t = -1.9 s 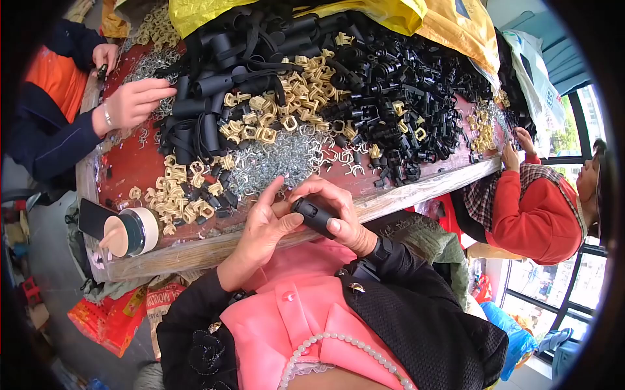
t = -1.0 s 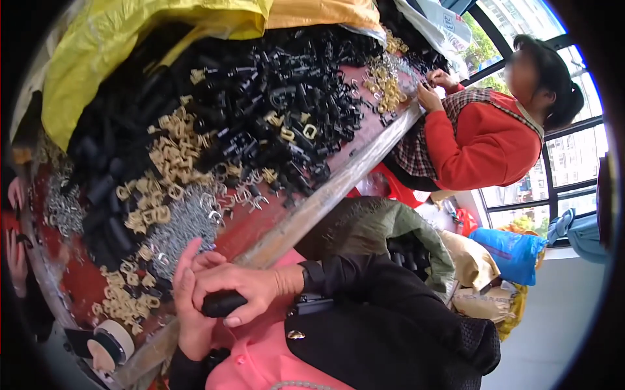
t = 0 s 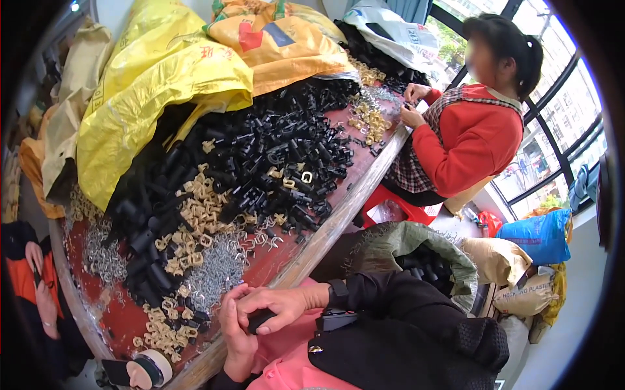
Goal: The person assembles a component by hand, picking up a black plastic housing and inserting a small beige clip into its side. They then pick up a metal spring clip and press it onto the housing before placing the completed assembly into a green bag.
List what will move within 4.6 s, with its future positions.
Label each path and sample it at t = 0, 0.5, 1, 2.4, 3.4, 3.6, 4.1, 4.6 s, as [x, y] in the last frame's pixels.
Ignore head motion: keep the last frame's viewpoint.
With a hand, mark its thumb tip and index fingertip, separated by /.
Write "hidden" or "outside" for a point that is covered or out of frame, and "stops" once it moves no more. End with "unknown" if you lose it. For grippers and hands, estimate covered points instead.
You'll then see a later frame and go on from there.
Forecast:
black plastic inner housing: hidden hidden hidden hidden [244, 280] [249, 303] [233, 303] [226, 303]
left hand: [226, 301]/[244, 288] [263, 289]/[265, 279] [259, 296]/[260, 286] [240, 301]/[241, 290] [248, 301]/[238, 286] [259, 305]/[245, 285] [224, 303]/[236, 292] [214, 305]/[233, 293]
right hand: [264, 337]/[249, 325] [384, 261]/[378, 253] [393, 262]/[397, 249] [257, 225]/[253, 210] [255, 290]/[254, 274] [261, 311]/[257, 301] [255, 260]/[250, 256] [252, 264]/[249, 260]

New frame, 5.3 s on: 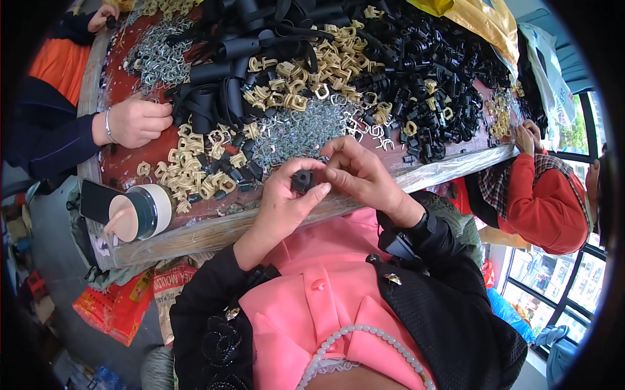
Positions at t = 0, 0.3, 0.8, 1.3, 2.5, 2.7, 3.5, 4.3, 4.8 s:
black plastic inner housing: [303, 181] [301, 184] [292, 187] [287, 186] [305, 170] [319, 165] [328, 171] [309, 159] [315, 166]
left hand: [329, 187]/[320, 172] [327, 184]/[321, 174] [315, 185]/[311, 181] [307, 175]/[303, 174] [300, 166]/[313, 154] [307, 162]/[320, 157] [320, 177]/[334, 175] [296, 159]/[315, 157] [302, 167]/[321, 159]
right hand: [331, 166]/[327, 154] [329, 169]/[314, 155] [325, 175]/[310, 166] [318, 178]/[318, 188] [338, 170]/[337, 173] [337, 178]/[344, 175] [333, 191]/[335, 183] [328, 186]/[327, 175] [325, 181]/[328, 172]

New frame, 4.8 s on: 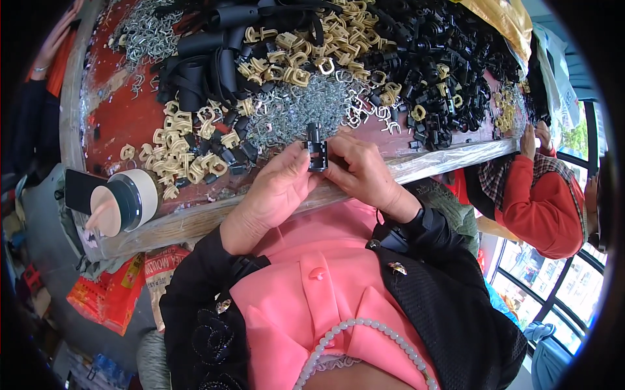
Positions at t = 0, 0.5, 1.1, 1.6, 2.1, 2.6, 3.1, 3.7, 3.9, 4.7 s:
black plastic inner housing: [315, 149] [315, 148] [315, 146] [330, 154] [332, 156] [326, 151] [324, 152] [323, 145] [318, 145] [307, 144]
left hand: [301, 151]/[322, 142] [302, 150]/[320, 139] [303, 148]/[320, 143] [315, 155]/[331, 148] [325, 167]/[336, 158] [313, 157]/[326, 152] [312, 160]/[322, 156] [307, 156]/[322, 146] [302, 156]/[319, 145] [292, 156]/[307, 143]
right hand: [325, 165]/[329, 156] [327, 169]/[329, 156] [334, 156]/[338, 150] [338, 164]/[341, 159] [340, 170]/[341, 165] [373, 112]/[375, 105] [376, 111]/[379, 107] [352, 141]/[346, 148] [340, 149]/[339, 155] [339, 149]/[341, 154]

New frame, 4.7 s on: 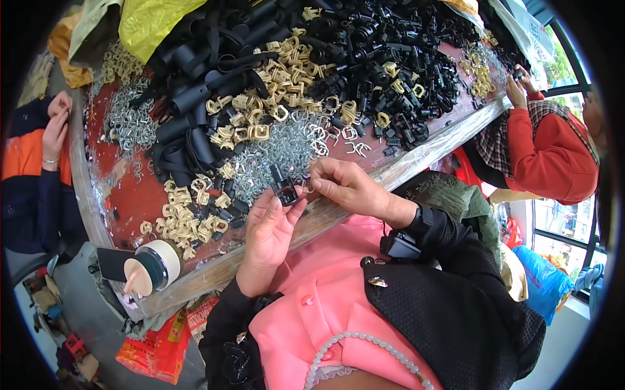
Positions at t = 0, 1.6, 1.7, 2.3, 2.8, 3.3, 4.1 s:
black plastic inner housing: [284, 187] [304, 190] [303, 189] [299, 185] stops
metal spring clip: [307, 185] [318, 196] [319, 196] [306, 195] hidden hidden hidden
left hand: [274, 201]/[285, 185] [294, 201]/[304, 190] [294, 201]/[303, 190] [293, 199]/[298, 189] [299, 201]/[299, 187] [297, 201]/[302, 187] [289, 196]/[302, 186]
right hand: [313, 182]/[319, 185] [330, 201]/[328, 190] [331, 198]/[330, 186] [322, 201]/[317, 172] [317, 206]/[308, 189] [316, 213]/[305, 190] [337, 169]/[331, 151]

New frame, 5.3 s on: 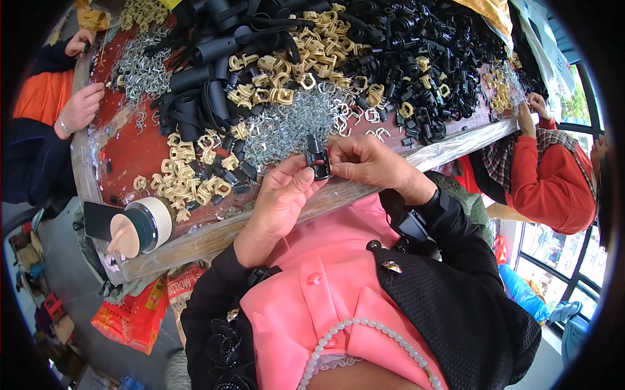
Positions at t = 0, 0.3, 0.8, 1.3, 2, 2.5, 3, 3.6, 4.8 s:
beige plastic clip: [374, 97] [374, 97] [374, 97] [374, 97] [374, 97] [369, 110] [362, 125] [321, 168] [316, 164]
right hand: [334, 167]/[337, 166] [331, 162]/[331, 164] [334, 162]/[340, 167] [336, 168]/[340, 161] [332, 180]/[336, 167] [372, 109]/[376, 99] [361, 124]/[364, 130] [325, 163]/[330, 162] [385, 118]/[385, 111]

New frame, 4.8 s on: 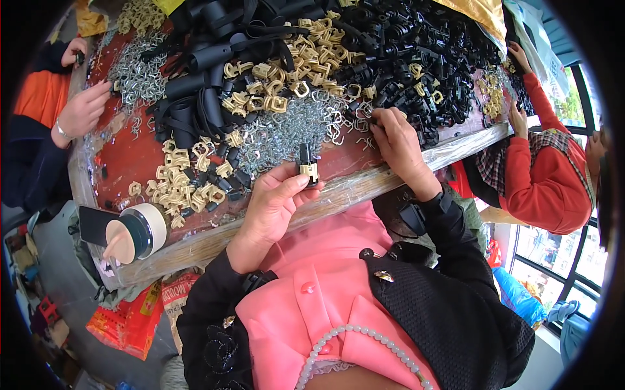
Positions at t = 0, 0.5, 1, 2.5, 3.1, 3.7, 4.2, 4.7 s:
black plastic inner housing: [308, 166] [319, 165] [315, 165] [258, 176] [284, 172] [292, 191] [292, 182] [291, 189]
beige plastic clip: [309, 173] [316, 172] [305, 173] [255, 189] [275, 180] [286, 189] hidden hidden
black tube with strap: hidden hidden hidden [291, 100] [340, 150] [321, 185] [330, 181] [321, 196]
left hand: [302, 177]/[312, 169] [312, 177]/[320, 166] [312, 176]/[323, 169] [252, 187]/[253, 171] [273, 182]/[275, 163] [291, 190]/[295, 179] [304, 191]/[296, 164] [302, 203]/[278, 147]
right hand: [377, 126]/[378, 118] [334, 163]/[327, 157] [321, 175]/[320, 166] [284, 111]/[284, 80] [349, 146]/[333, 132] [321, 203]/[307, 173] [309, 199]/[302, 165] [334, 233]/[289, 168]

